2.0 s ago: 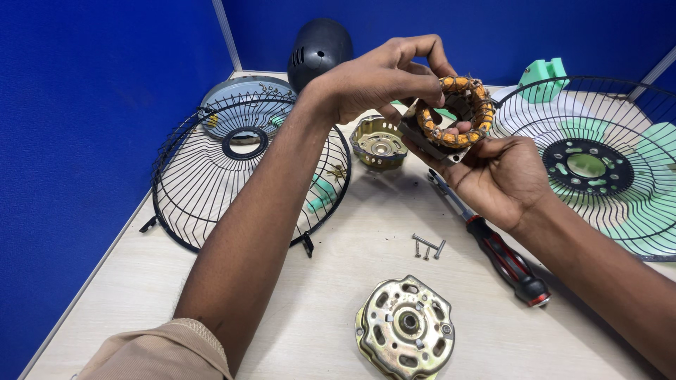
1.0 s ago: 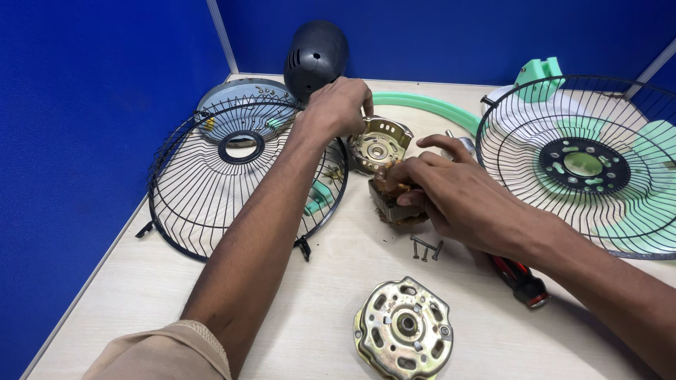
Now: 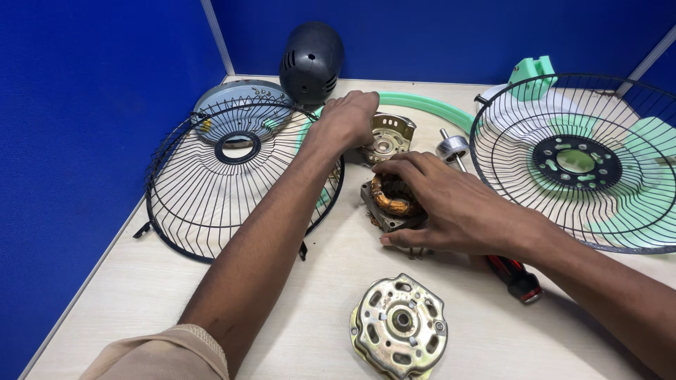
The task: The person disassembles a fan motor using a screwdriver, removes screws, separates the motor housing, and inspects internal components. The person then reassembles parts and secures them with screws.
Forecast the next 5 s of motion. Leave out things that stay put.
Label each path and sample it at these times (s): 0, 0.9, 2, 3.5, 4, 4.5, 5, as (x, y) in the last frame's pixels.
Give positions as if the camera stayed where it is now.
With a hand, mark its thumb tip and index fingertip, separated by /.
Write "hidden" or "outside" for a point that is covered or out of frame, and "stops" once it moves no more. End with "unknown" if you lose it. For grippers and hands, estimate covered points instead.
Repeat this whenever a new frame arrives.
copper-wound motor stator: (395, 199) (415, 202) stops
black plastic motor cover: (312, 61) (334, 46) (412, 66) (308, 50) stops
white fan base with green bracket: (530, 98) (530, 98) (530, 98) (533, 91) (501, 77) (469, 22) (415, 76)
red and black screwdriver: (507, 269) (507, 269) (507, 269) (507, 269) (507, 269) (507, 269) (510, 246)
black wire fan grille with perforated hub: (575, 161) (575, 161) (575, 161) (637, 142) (635, 150) (629, 151) (587, 154)
left hand: (374, 150)/(370, 116) (345, 35)/(304, 41) (389, 131)/(382, 39) (507, 77)/(546, 48) (475, 66)/(479, 34) (413, 16)/outside (374, 47)/(369, 72)
right hand: (381, 251)/(381, 167) (423, 188)/(423, 145) (462, 109)/(485, 59) (509, 203)/(543, 215) (518, 208)/(547, 209) (512, 194)/(545, 181) (479, 248)/(498, 225)

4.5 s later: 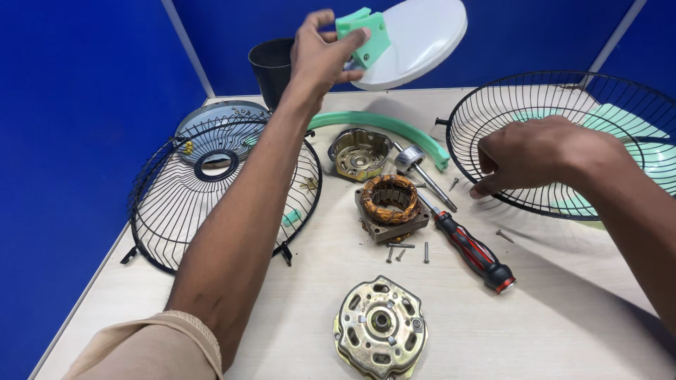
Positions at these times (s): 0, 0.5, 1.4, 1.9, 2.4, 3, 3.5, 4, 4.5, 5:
white fan base with green bracket: (399, 42) (360, 92) (371, 120) (372, 118) (373, 120) (371, 120) stops
red and black screwdriver: (462, 237) (477, 241) (416, 149) (415, 147) (417, 151) (416, 147) (419, 137) (417, 140) (418, 140) (419, 134)
black wire fan grille with perforated hub: (565, 142) (530, 148) stops
left hand: (364, 37)/(342, 21) (332, 68)/(332, 90) (354, 98)/(346, 102) (349, 115)/(342, 99) (351, 116)/(345, 98) (350, 116)/(345, 99) (348, 112)/(341, 100) (345, 112)/(333, 96) stops
right hand: (474, 192)/(504, 176) (448, 246)/(465, 222) (400, 158)/(408, 140) (399, 158)/(408, 138) (410, 140)/(423, 157) (406, 150)/(421, 140) (414, 153)/(413, 136) (417, 138)/(417, 150) (415, 134)/(417, 154) (420, 136)/(429, 143)

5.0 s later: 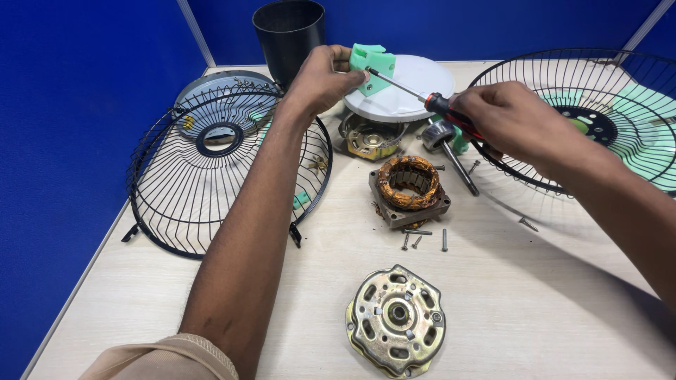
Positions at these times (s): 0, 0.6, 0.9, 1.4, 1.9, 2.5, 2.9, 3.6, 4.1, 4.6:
red and black screwdriver: (445, 108) (441, 111) (446, 110) (445, 108) (443, 108) (445, 105) (444, 104) (445, 99) (450, 96) (457, 98)
left hand: (366, 78)/(355, 59) (365, 77)/(355, 56) (364, 79)/(352, 45) (364, 76)/(354, 44) (364, 72)/(352, 45) (364, 70)/(353, 43) (364, 69)/(369, 46) (368, 74)/(368, 50) (354, 74)/(373, 51) (359, 76)/(375, 58)
right hand: (450, 108)/(457, 117) (441, 135)/(453, 102) (447, 121)/(450, 115) (445, 124)/(451, 112) (444, 124)/(450, 111) (452, 123)/(455, 103) (454, 128)/(466, 111) (453, 116)/(467, 94) (466, 125)/(484, 82) (459, 124)/(479, 104)

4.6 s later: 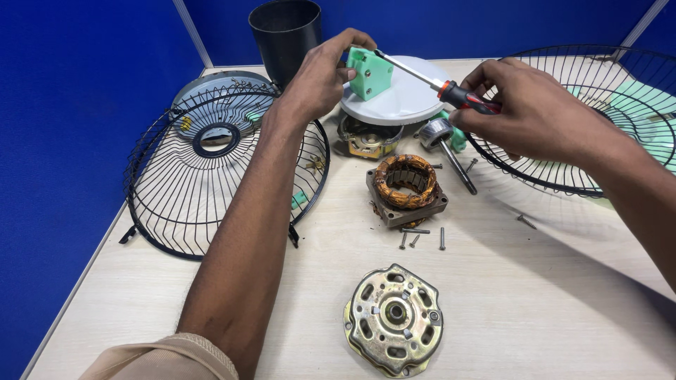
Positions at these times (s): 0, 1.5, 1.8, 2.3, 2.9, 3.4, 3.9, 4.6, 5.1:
white fan base with green bracket: (390, 88) (373, 95) (372, 96) (375, 96) (377, 93) (378, 90) (379, 90) (380, 91) (393, 89)
red and black screwdriver: (454, 95) (411, 76) (411, 81) (412, 81) (406, 80) (407, 76) (412, 77) (410, 80) (428, 84)
small metal screw: (368, 73) (374, 82) (376, 79) hidden hidden hidden (378, 81) (382, 80) (398, 92)
left hand: (355, 74)/(371, 56) (367, 79)/(381, 56) (368, 79)/(381, 56) (370, 80)/(383, 56) (371, 81)/(383, 56) (371, 80)/(383, 56) (372, 82)/(385, 55) (372, 81)/(385, 57) (388, 86)/(381, 56)
right hand: (456, 122)/(476, 101) (381, 82)/(380, 89) (379, 76)/(382, 94) (383, 75)/(381, 92) (385, 77)/(382, 89) (384, 81)/(383, 93) (386, 82)/(384, 89) (385, 87)/(389, 90) (407, 101)/(410, 104)

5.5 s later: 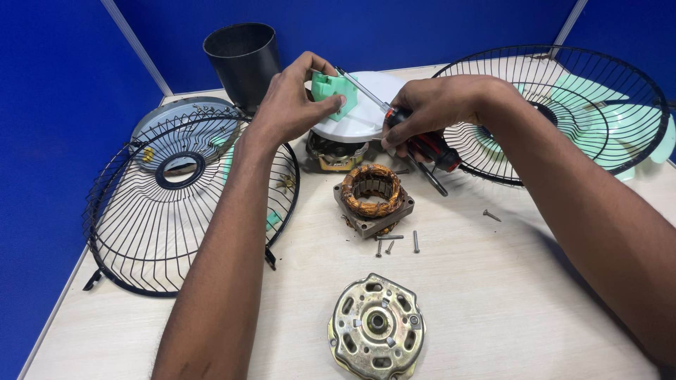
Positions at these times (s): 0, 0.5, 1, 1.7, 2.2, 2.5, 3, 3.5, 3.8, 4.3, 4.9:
white fan base with green bracket: (354, 104) (354, 103) (351, 102) (352, 104) (350, 102) (350, 100) (351, 100) (349, 100) (348, 99) (347, 98) (341, 92)
red and black screwdriver: (399, 118) (402, 117) (394, 102) (408, 132) (401, 141) (400, 140) (401, 136) (405, 126) (402, 126) (403, 119) (394, 113)
left hand: (343, 102)/(330, 76) (334, 100)/(333, 74) (338, 94)/(331, 73) (332, 103)/(334, 75) (329, 97)/(329, 72) (328, 97)/(328, 72) (328, 96)/(328, 71) (325, 94)/(324, 69) (325, 93)/(324, 68) (323, 94)/(320, 69) (317, 87)/(314, 64)
right hand: (388, 145)/(399, 148) (388, 147)/(400, 147) (368, 111)/(384, 119) (379, 129)/(391, 138) (377, 141)/(390, 146) (376, 141)/(390, 146) (376, 133)/(390, 142) (379, 127)/(392, 131) (377, 129)/(391, 132) (386, 116)/(394, 123) (389, 124)/(387, 113)

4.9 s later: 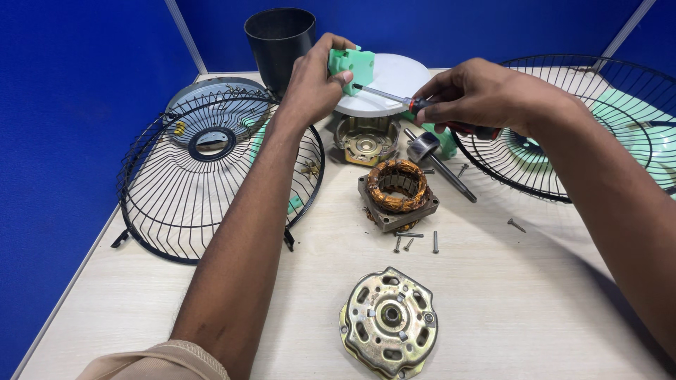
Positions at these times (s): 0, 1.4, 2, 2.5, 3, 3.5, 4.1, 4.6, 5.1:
red and black screwdriver: (429, 107) (424, 100) (426, 106) (420, 102) (422, 104) (420, 111) (416, 113) (419, 112) (417, 104)
right hand: (423, 117)/(421, 106) (417, 117)/(435, 88) (421, 128)/(440, 107) (429, 114)/(423, 101) (423, 103)/(422, 115) (419, 120)/(424, 121) (413, 118)/(423, 120) (417, 135)/(429, 118) (422, 104)/(424, 119)

